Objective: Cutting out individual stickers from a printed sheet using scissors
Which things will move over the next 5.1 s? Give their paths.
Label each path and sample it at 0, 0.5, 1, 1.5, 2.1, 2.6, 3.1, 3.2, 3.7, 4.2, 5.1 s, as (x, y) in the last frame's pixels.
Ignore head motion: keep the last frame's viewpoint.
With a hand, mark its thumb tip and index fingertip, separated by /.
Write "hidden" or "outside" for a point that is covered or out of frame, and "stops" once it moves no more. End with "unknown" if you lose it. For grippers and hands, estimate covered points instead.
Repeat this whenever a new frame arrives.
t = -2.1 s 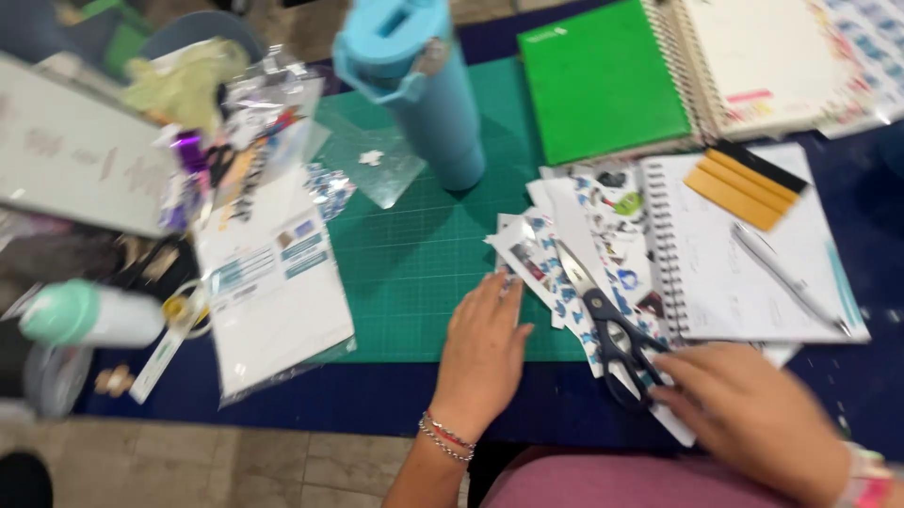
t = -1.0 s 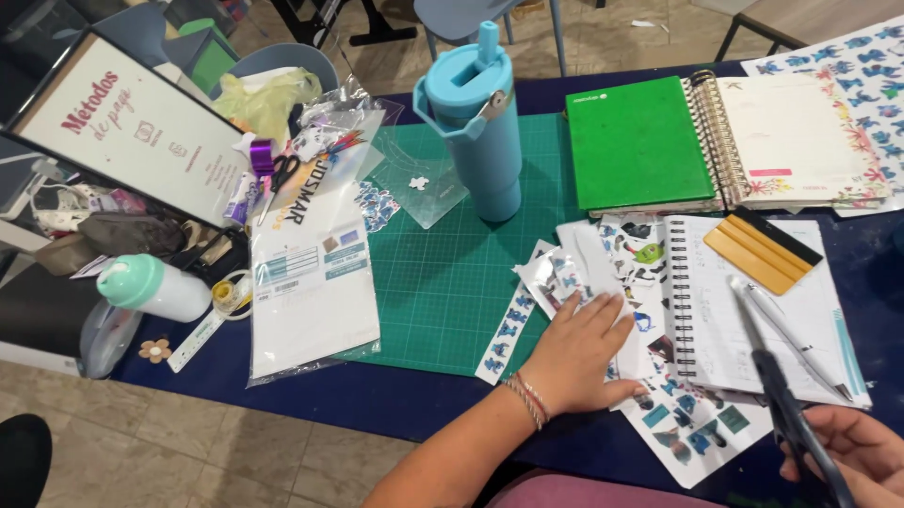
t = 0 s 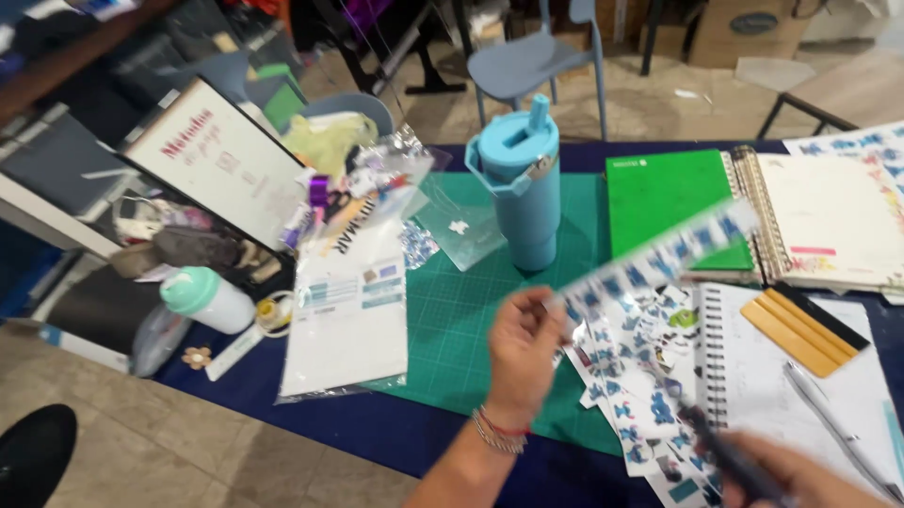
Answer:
large dark-handled scissors: (713, 440) (831, 363) (822, 362) (796, 363) (812, 348) (762, 340) (753, 357) (758, 357) (756, 374) (780, 369) (772, 389)
narrow strip of blue stickers: (657, 261) (598, 294) (673, 327) (673, 327) (673, 327) hidden hidden hidden hidden hidden hidden
wide white paper piece with blue cartoon stickers: (619, 381) (619, 381) (619, 381) (612, 343) (612, 304) (622, 305) (643, 328) (649, 333) (659, 347) (669, 358) (631, 353)
left hand: (559, 307)/(550, 295) (555, 360)/(549, 340) (648, 422)/(616, 352) (623, 308)/(605, 273) (588, 266)/(588, 234) (623, 282)/(638, 226) (649, 329)/(670, 269) (647, 331)/(671, 269) (661, 359)/(688, 291) (663, 356)/(689, 285) (648, 332)/(667, 295)
right hand: (766, 497)/(721, 435) (822, 439)/(790, 382) (802, 429)/(783, 381) (773, 425)/(768, 379) (807, 386)/(763, 365) (791, 397)/(733, 349) (800, 417)/(738, 357) (810, 422)/(757, 348) (825, 424)/(775, 399) (863, 441)/(799, 399) (797, 439)/(767, 415)

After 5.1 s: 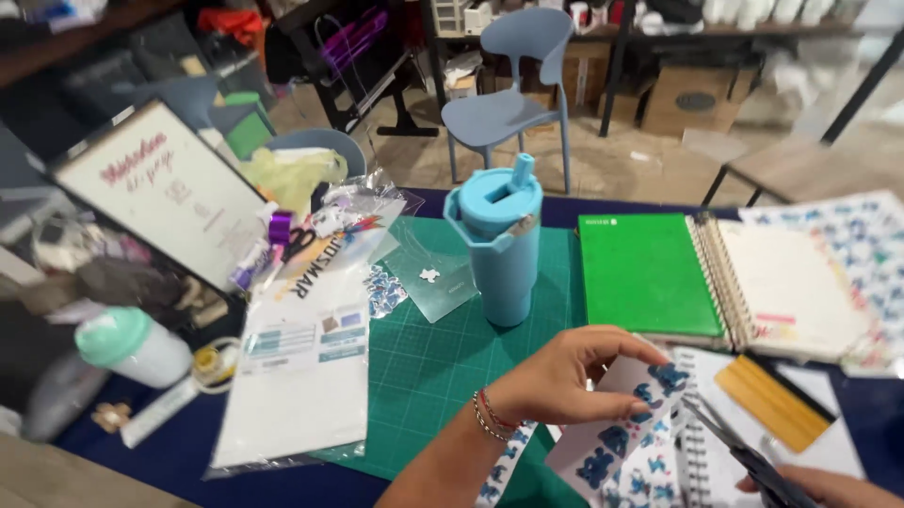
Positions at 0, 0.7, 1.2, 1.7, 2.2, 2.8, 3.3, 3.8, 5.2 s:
large dark-handled scissors: (749, 459) (731, 456) (747, 457) (728, 467) (732, 465) (736, 469) (764, 462) (737, 474) (745, 472)
wide white paper piece with blue cartoon stickers: (616, 423) (640, 438) (642, 430) (637, 439) (632, 435) (628, 450) (622, 401) (637, 413) (644, 422)
left hand: (644, 408)/(661, 368) (664, 425)/(684, 377) (666, 418)/(684, 366) (659, 419)/(678, 369) (660, 429)/(681, 361) (659, 441)/(689, 377) (639, 396)/(643, 355) (653, 424)/(676, 366) (655, 433)/(686, 369)
right hand: outside/(746, 488) outside/(715, 500) outside/(728, 493) outside/(720, 495) outside/(744, 507) outside outside/(743, 483) outside/(720, 502) outside

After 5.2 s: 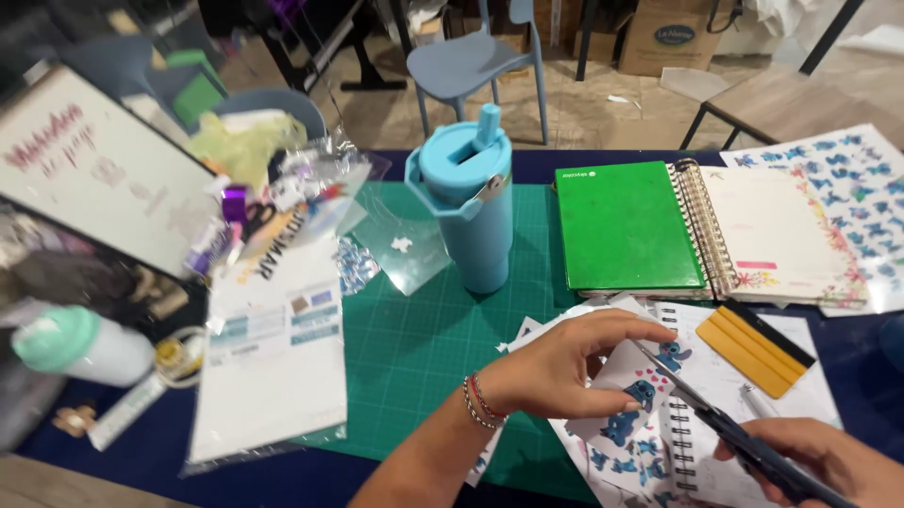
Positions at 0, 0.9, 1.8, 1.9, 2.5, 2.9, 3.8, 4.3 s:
wide white paper piece with blue cartoon stickers: (629, 395) (629, 394) (624, 391) (620, 389) (616, 399) (604, 391) (632, 376) (627, 381)
left hand: (639, 405)/(672, 339) (627, 407)/(674, 356) (624, 401)/(671, 341) (624, 396)/(668, 336) (620, 402)/(669, 348) (622, 395)/(647, 344) (623, 395)/(647, 349) (624, 405)/(652, 359)
right hand: (794, 502)/(714, 459) (793, 507)/(725, 476) (788, 503)/(728, 474) (776, 498)/(729, 471) (744, 494)/(711, 461) (774, 493)/(719, 463) (771, 500)/(710, 464) (778, 506)/(718, 464)

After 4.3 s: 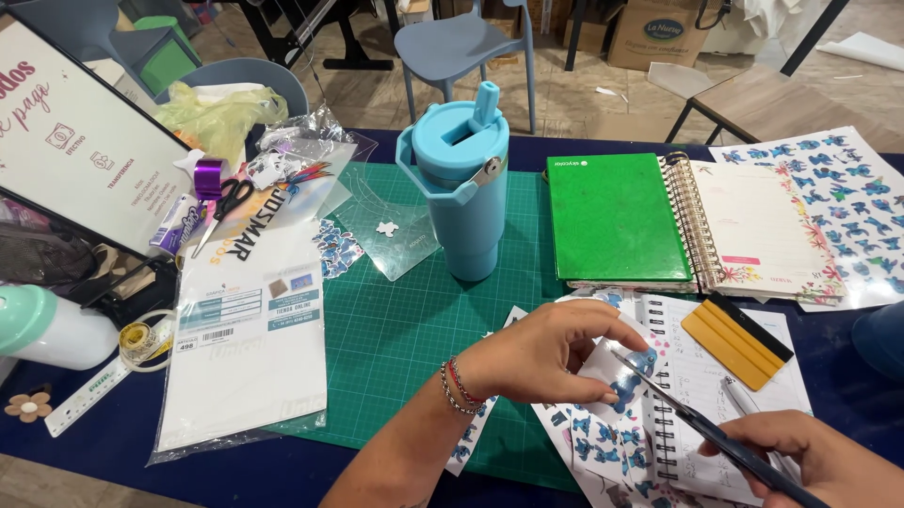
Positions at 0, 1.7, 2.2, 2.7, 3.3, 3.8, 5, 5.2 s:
large dark-handled scissors: (703, 428) (658, 455) (683, 487) (700, 503) outside outside outside outside
wide white paper piece with blue cartoon stickers: (619, 377) (613, 424) (669, 476) (689, 502) outside outside outside outside
left hand: (614, 400)/(644, 354) (584, 416)/(568, 390) (648, 488)/(623, 456) outside outside/(652, 500) outside outside outside
right hand: (757, 497)/(697, 455) (655, 465)/(622, 453) (673, 506)/(635, 475) outside/(647, 505) outside outside outside outside

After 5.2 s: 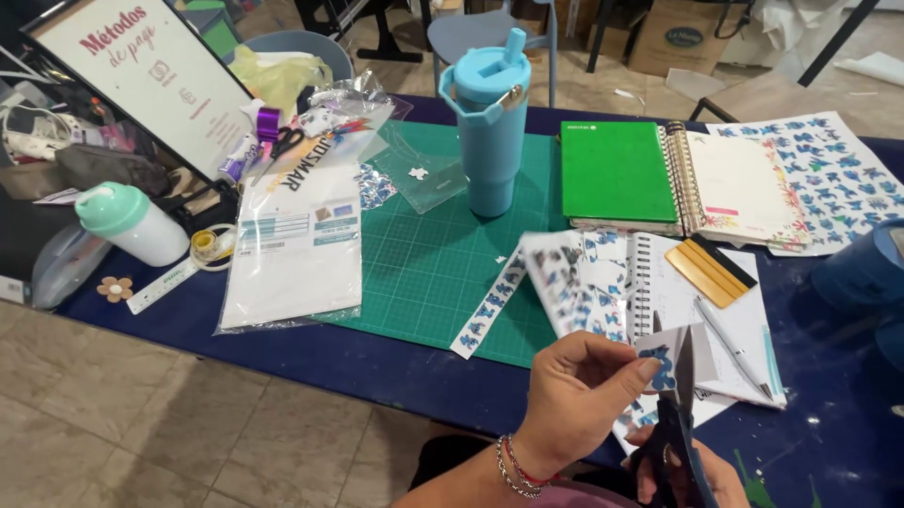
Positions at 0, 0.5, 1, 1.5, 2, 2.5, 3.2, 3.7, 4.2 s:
large dark-handled scissors: (674, 421) (671, 428) (671, 420) (678, 421) (682, 416) (687, 418) (688, 428) (690, 438) (695, 433)
wide white paper piece with blue cartoon stickers: (660, 364) (664, 364) (662, 368) (674, 372) (677, 371) (670, 377) (649, 370) (641, 373) (646, 363)
left hand: (655, 370)/(636, 363) (651, 360)/(641, 356) (652, 364)/(642, 358) (660, 368)/(646, 363) (665, 366)/(650, 363) (660, 368)/(654, 359) (641, 363)/(650, 353) (634, 366)/(634, 360) (644, 385)/(640, 350)
right hand: (674, 448)/(631, 438) (663, 494)/(632, 445) (681, 486)/(627, 432) (685, 494)/(632, 440) (681, 491)/(636, 435) (690, 488)/(640, 436) (684, 471)/(654, 461) (676, 490)/(670, 489) (667, 487)/(656, 485)

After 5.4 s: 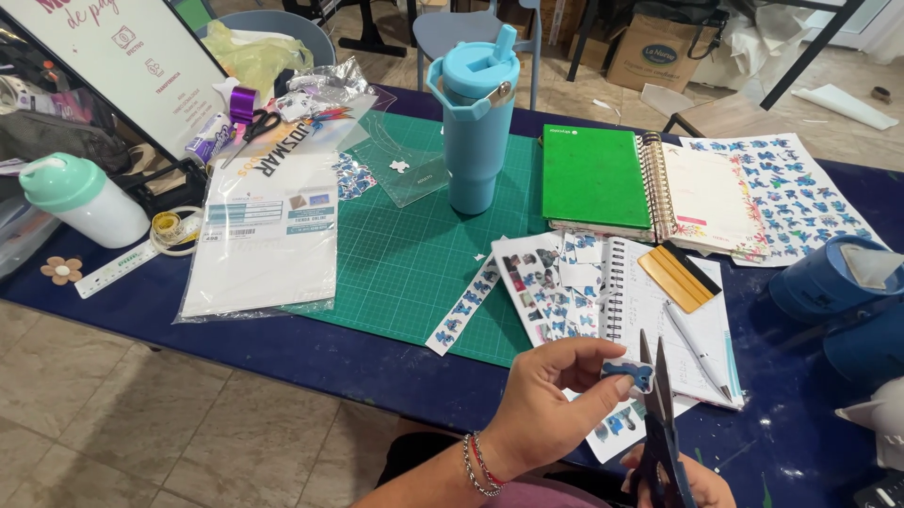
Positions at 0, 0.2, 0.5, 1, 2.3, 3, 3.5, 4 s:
large dark-handled scissors: (660, 428) (659, 428) (659, 435) (660, 446) (655, 434) stops
left hand: (627, 385)/(624, 356) (623, 382)/(622, 351) (616, 374)/(606, 342) (615, 364)/(616, 343) (610, 374)/(615, 349) (630, 381)/(629, 366) (616, 375)/(620, 359) (621, 378)/(616, 361)
right hand: (641, 471)/(624, 466) (650, 469)/(626, 470) (634, 479)/(628, 480) (641, 488)/(634, 495) (633, 486)/(622, 490) (632, 478)/(615, 474) (653, 478)/(616, 484) (632, 486)/(613, 473)

